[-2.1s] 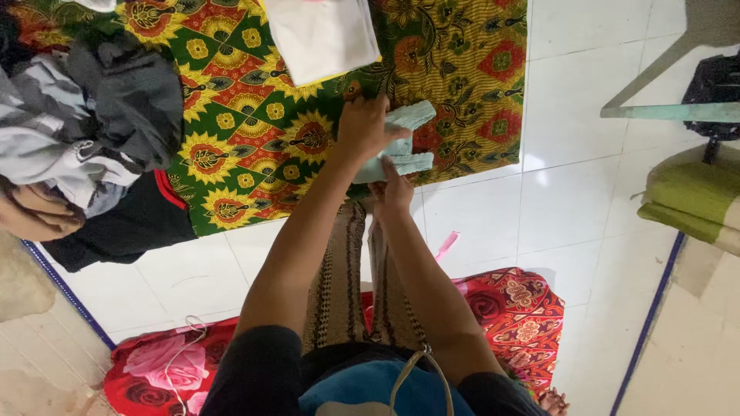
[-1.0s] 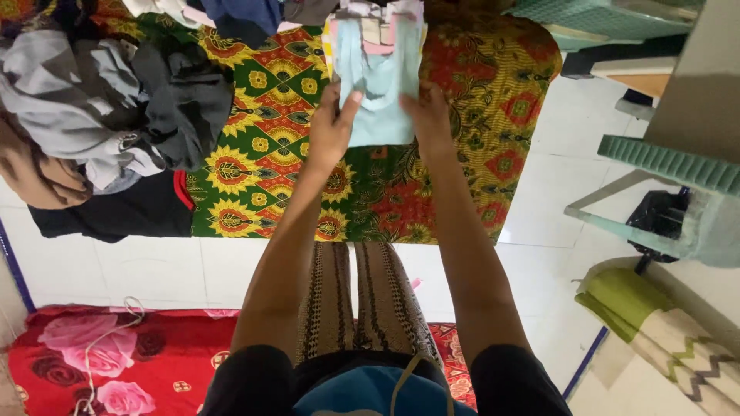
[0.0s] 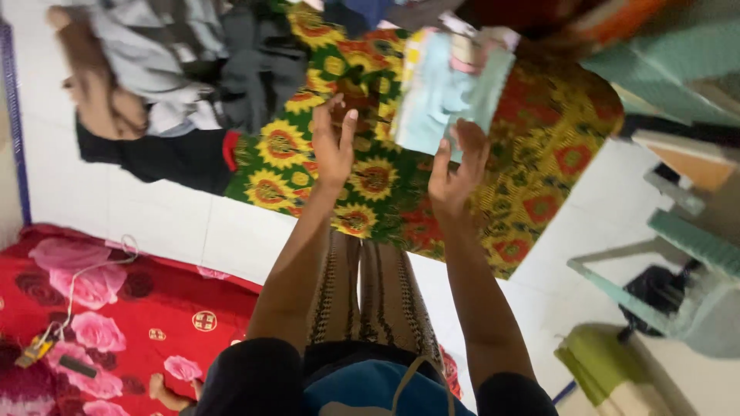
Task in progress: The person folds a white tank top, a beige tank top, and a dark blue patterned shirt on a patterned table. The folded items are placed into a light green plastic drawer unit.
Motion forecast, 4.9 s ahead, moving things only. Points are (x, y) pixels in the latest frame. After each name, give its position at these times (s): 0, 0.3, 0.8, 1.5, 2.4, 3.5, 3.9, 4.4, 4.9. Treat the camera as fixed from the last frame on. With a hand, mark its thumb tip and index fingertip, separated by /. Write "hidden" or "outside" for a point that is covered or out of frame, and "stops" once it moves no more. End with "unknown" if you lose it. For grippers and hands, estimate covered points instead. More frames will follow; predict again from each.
white tank top: (179, 110) (179, 110) (253, 132) (347, 196) (382, 198) (378, 168) (381, 169) (386, 172) (387, 174)
left hand: (351, 110)/(339, 95) (238, 95)/(213, 84) (255, 142)/(251, 139) (287, 171)/(285, 172) (321, 175)/(311, 162) (296, 188)/(297, 174) (280, 156)/(282, 138) (307, 135)/(291, 129) (318, 153)/(314, 139)
right hand: (446, 137)/(466, 116) (338, 120)/(332, 107) (228, 117)/(214, 80) (352, 230)/(357, 199) (470, 223)/(481, 214) (443, 172)/(448, 183) (450, 182)/(454, 178) (465, 175)/(462, 185) (468, 179)/(465, 175)

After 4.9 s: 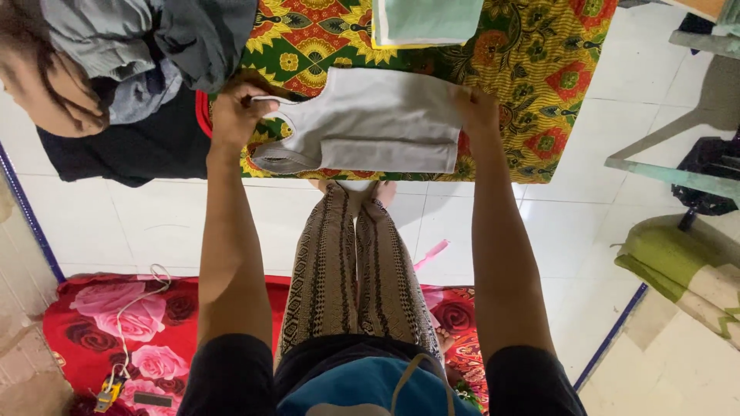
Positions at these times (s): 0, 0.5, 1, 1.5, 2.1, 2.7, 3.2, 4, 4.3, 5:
white tank top: (370, 121) (370, 123) (372, 122) (366, 132) (367, 134) (377, 138) (395, 129) (398, 134) (424, 139) (457, 25)
left hand: (279, 109)/(270, 95) (325, 86)/(321, 57) (324, 75)/(324, 72) (319, 125)/(321, 117) (269, 114)/(255, 95) (304, 105)/(295, 96) (465, 124)/(466, 118) (448, 126)/(449, 95) (456, 115)/(447, 100) outside
right hand: (463, 96)/(458, 94) (457, 85)/(460, 78) (467, 81)/(468, 76) (455, 124)/(455, 126) (316, 174)/(313, 163) (295, 175)/(295, 170) (446, 168)/(452, 159) (432, 158)/(449, 149) (458, 151)/(470, 145) outside

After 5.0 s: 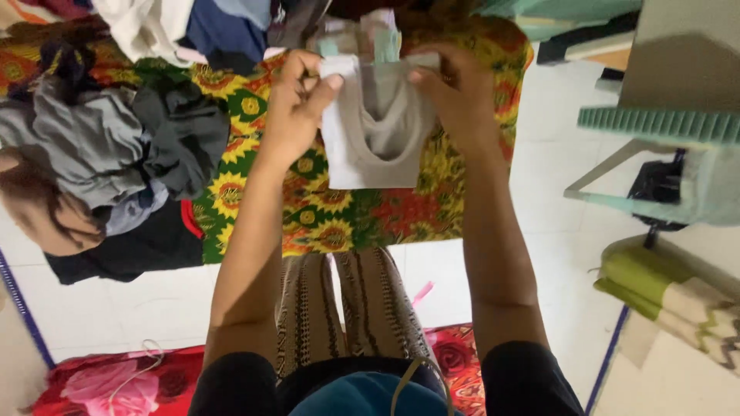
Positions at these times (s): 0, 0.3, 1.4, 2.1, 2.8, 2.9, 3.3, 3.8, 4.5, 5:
white tank top: (373, 121) (354, 83) (358, 72) (359, 61) stops
beige tank top: (46, 208) (46, 208) (46, 208) (46, 208) (46, 208) (46, 208) (46, 208) (134, 159) (238, 194) (265, 185)
left hand: (338, 80)/(326, 75) (325, 41)/(299, 25) (335, 72)/(295, 33) (324, 76)/(303, 49) (336, 92)/(338, 74) (298, 99)/(287, 62) (22, 179)/outside (151, 204)/(141, 190) (178, 178)/(189, 171) (229, 212)/(231, 185)
right hand: (417, 71)/(419, 51) (372, 30)/(376, 11) (386, 87)/(406, 51) (397, 72)/(404, 43) (350, 90)/(355, 47) (339, 86)/(359, 42) (159, 148)/(143, 104) (164, 157)/(166, 156) (253, 193)/(259, 214) (263, 202)/(246, 132)

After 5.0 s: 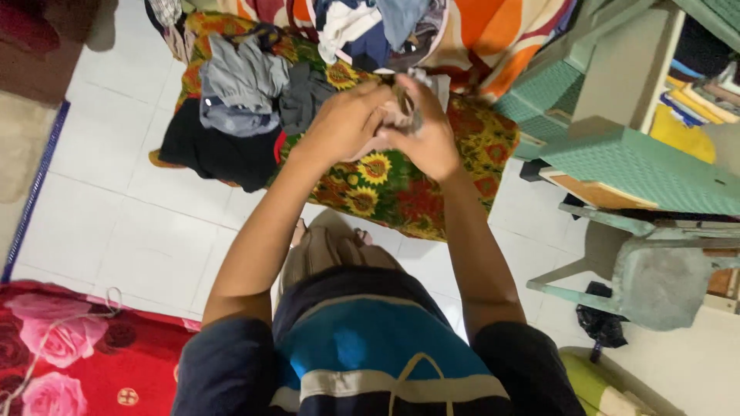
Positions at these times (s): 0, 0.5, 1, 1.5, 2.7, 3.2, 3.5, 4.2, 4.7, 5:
beige tank top: (393, 116) (378, 105) (355, 102) (339, 127) (344, 161) (386, 195) (382, 198) (377, 202) stops
left hand: (381, 113)/(389, 100) (289, 86)/(291, 66) (290, 89)/(276, 79) (253, 107)/(242, 114) (349, 223)/(342, 205) (416, 261)/(409, 261) (415, 238)/(408, 242) (322, 164)/(322, 159) (341, 204)/(336, 180) (328, 209)/(322, 181)
right hand: (385, 126)/(404, 83) (451, 61)/(452, 56) (457, 72)/(452, 69) (422, 84)/(417, 81) (412, 146)/(410, 141) (450, 181)/(443, 176) (447, 192)/(444, 187) (411, 206)/(428, 190) (392, 224)/(416, 206) (399, 231)/(420, 215)

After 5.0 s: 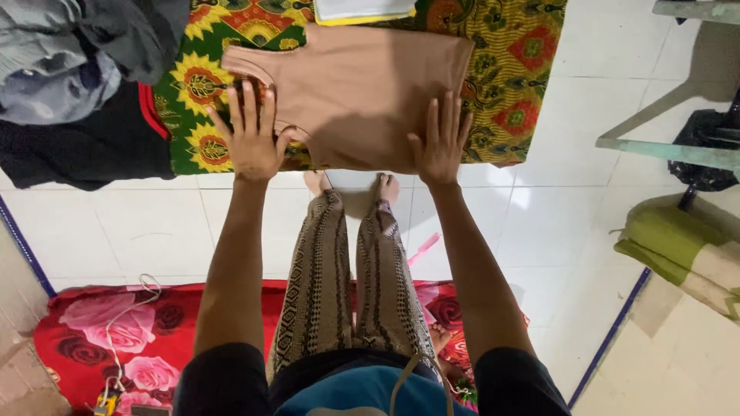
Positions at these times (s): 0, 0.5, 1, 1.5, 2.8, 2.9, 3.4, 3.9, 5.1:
beige tank top: (358, 98) (353, 102) (356, 105) (356, 105) (373, 113) (374, 119) (374, 126) (377, 124) (393, 116)
left hand: (297, 132)/(271, 91) (317, 170)/(322, 161) (310, 172)/(322, 160) (314, 156)/(320, 152) (317, 65)/(315, 59) (317, 79)/(311, 79) (316, 117)/(309, 119) (266, 84)/(245, 65) (460, 99)/(471, 81)
right hand: (408, 134)/(435, 99) (339, 183)/(343, 164) (368, 152)/(363, 151) (434, 171)/(432, 165) (469, 72)/(469, 76) (469, 93)/(472, 101) (454, 138)/(450, 132) (346, 148)/(344, 134) (445, 160)/(455, 139)

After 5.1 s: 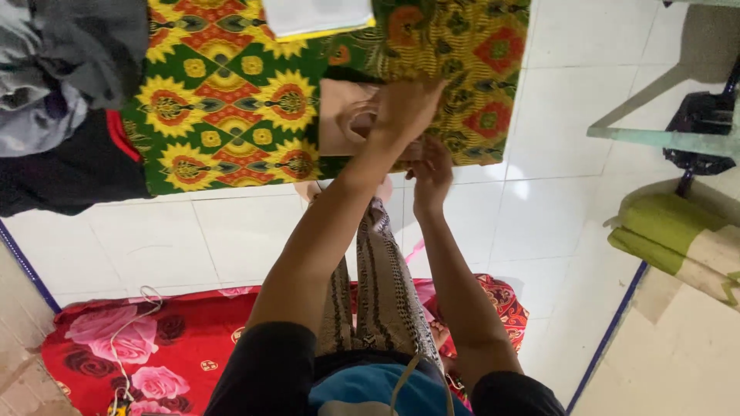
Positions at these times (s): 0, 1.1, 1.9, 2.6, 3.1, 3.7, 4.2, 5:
beige tank top: (361, 118) (375, 115) outside outside outside outside (346, 6) (418, 162)
stack of folded white, pink and yellow clothes: (324, 34) (324, 34) (324, 34) (324, 34) (324, 34) outside outside (370, 108)
left hand: (428, 96)/(439, 77) (391, 97)/(390, 70) outside outside outside outside outside/(288, 11) (385, 148)/(347, 101)
right hand: (417, 160)/(425, 137) (401, 134)/(411, 128) outside outside outside outside outside (446, 158)/(437, 131)

